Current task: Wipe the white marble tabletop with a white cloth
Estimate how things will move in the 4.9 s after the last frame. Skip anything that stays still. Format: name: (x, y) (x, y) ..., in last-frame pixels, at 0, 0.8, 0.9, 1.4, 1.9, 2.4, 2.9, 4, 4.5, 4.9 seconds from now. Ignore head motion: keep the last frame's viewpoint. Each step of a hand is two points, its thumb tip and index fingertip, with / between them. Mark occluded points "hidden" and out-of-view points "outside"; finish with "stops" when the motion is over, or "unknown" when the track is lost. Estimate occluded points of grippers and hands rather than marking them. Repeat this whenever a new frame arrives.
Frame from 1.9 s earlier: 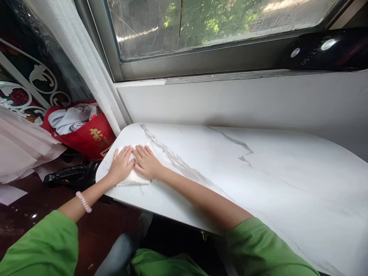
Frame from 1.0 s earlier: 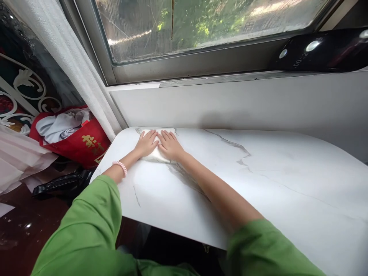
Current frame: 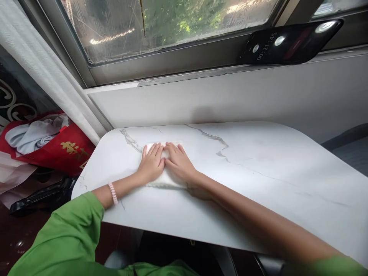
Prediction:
white cloth: (165, 166) (166, 140) (168, 144) (186, 194) (199, 201) (195, 144) (197, 143) (236, 193) (226, 140) (226, 136)
left hand: (162, 158)/(164, 148) (164, 133)/(167, 128) (165, 138)/(167, 132) (186, 185)/(184, 168) (200, 194)/(200, 176) (195, 139)/(196, 129) (196, 137)/(198, 128) (241, 188)/(237, 168) (229, 134)/(229, 126) (228, 130)/(228, 124)
right hand: (166, 159)/(162, 149) (169, 135)/(166, 129) (170, 139)/(166, 132) (188, 187)/(180, 169) (201, 191)/(193, 171) (199, 137)/(193, 130) (200, 136)/(195, 128) (243, 183)/(229, 163) (231, 132)/(221, 124) (232, 129)/(222, 120)

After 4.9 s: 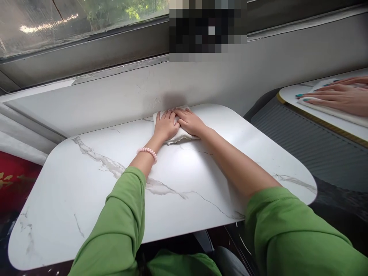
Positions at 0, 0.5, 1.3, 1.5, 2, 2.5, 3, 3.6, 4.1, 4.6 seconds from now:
white cloth: (177, 126) (208, 167) (207, 147) (194, 127) (197, 126) (275, 179) (267, 169) (216, 118) (220, 122) (257, 184)
left hand: (176, 121)/(176, 115) (215, 165)/(205, 146) (211, 141)/(207, 127) (195, 122)/(193, 113) (199, 122)/(195, 112) (287, 179)/(268, 154) (278, 167)/(264, 145) (218, 111)/(216, 104) (224, 117)/(219, 108) (263, 182)/(253, 159)
right hand: (179, 119)/(171, 112) (212, 158)/(197, 144) (209, 137)/(199, 127) (196, 119)/(187, 113) (200, 120)/(190, 112) (280, 172)/(262, 152) (270, 158)/(250, 141) (219, 109)/(208, 103) (225, 114)/(213, 107) (261, 176)/(245, 154)

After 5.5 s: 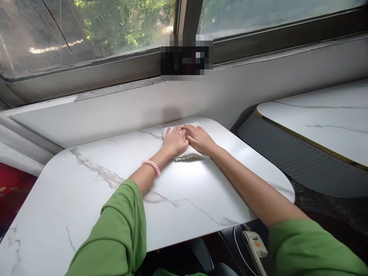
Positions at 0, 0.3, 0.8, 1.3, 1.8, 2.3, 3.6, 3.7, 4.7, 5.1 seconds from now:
white cloth: (186, 143) (181, 134) (182, 147) (194, 197) (188, 200) (161, 150) (164, 203) (164, 212) (135, 155) (134, 144)
left hand: (187, 137)/(186, 129) (180, 129)/(179, 123) (183, 143)/(180, 133) (198, 193)/(194, 173) (192, 198)/(188, 177) (159, 146)/(160, 137) (167, 198)/(165, 178) (168, 209)/(166, 185) (131, 147)/(133, 139) (130, 138)/(132, 131)
right hand: (187, 135)/(181, 128) (181, 127)/(175, 121) (183, 139)/(176, 133) (196, 187)/(186, 168) (189, 190)/(178, 171) (161, 142)/(155, 135) (165, 193)/(157, 175) (166, 202)/(157, 182) (135, 148)/(133, 139) (134, 139)/(133, 132)

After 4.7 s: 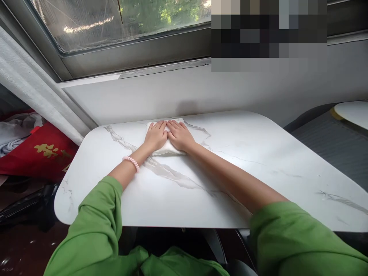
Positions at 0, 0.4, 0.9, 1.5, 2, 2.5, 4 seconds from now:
white cloth: (167, 139) (165, 128) (166, 148) (163, 201) (145, 159) (141, 133) (114, 149)
left hand: (165, 130)/(166, 122) (163, 121)/(166, 115) (164, 140)/(165, 130) (162, 194)/(161, 173) (143, 150)/(143, 141) (139, 123)/(141, 119) (112, 140)/(115, 133)
right hand: (169, 131)/(166, 123) (167, 123)/(166, 115) (168, 140)/(166, 130) (166, 194)/(160, 174) (146, 152)/(143, 141) (141, 125)/(141, 119) (113, 143)/(115, 133)

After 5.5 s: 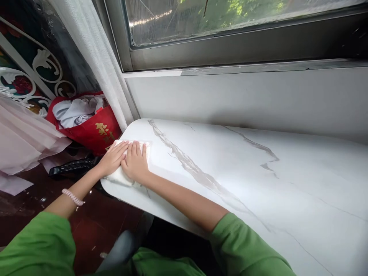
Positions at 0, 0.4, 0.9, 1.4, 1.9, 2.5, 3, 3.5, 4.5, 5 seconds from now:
white cloth: (127, 163) (147, 128) (139, 137) (126, 179) (147, 144) (160, 128) (162, 169) (174, 196) (198, 134) (218, 195)
left hand: (125, 155)/(130, 145) (147, 121)/(151, 117) (138, 130)/(144, 125) (120, 168)/(128, 156) (148, 136)/(151, 129) (161, 123)/(163, 118) (162, 160)/(163, 148) (173, 186)/(174, 169) (199, 128)/(202, 122) (221, 187)/(226, 172)
right hand: (124, 158)/(130, 144) (147, 123)/(152, 115) (138, 131)/(144, 122) (122, 172)/(130, 155) (149, 137)/(154, 127) (162, 123)/(165, 116) (163, 162)/(164, 147) (175, 191)/(173, 168) (202, 130)/(203, 121) (222, 192)/(224, 170)

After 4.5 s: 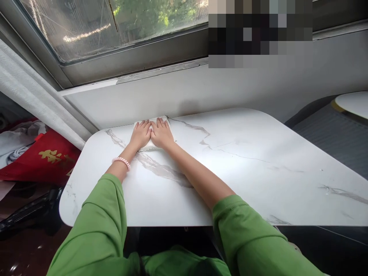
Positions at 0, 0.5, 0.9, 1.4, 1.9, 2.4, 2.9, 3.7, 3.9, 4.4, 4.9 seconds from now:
white cloth: (151, 134) (172, 184) (184, 203) (177, 137) (178, 128) (217, 185) (214, 163) (205, 129) (219, 149) (274, 198) (222, 132)
left hand: (150, 129)/(151, 123) (172, 176)/(174, 161) (185, 198)/(188, 174) (176, 130)/(178, 122) (176, 125)/(177, 116) (222, 178)/(215, 158) (219, 157)/(209, 141) (208, 123)/(205, 114) (226, 143)/(221, 130) (294, 197)/(278, 168) (228, 125)/(227, 116)
right hand: (152, 130)/(152, 122) (173, 180)/(172, 160) (188, 196)/(181, 172) (180, 130)/(177, 123) (181, 124)/(179, 115) (221, 175)/(212, 155) (217, 150)/(204, 139) (210, 119)/(200, 116) (227, 137)/(216, 129) (288, 186)/(264, 162) (228, 121)/(220, 116)

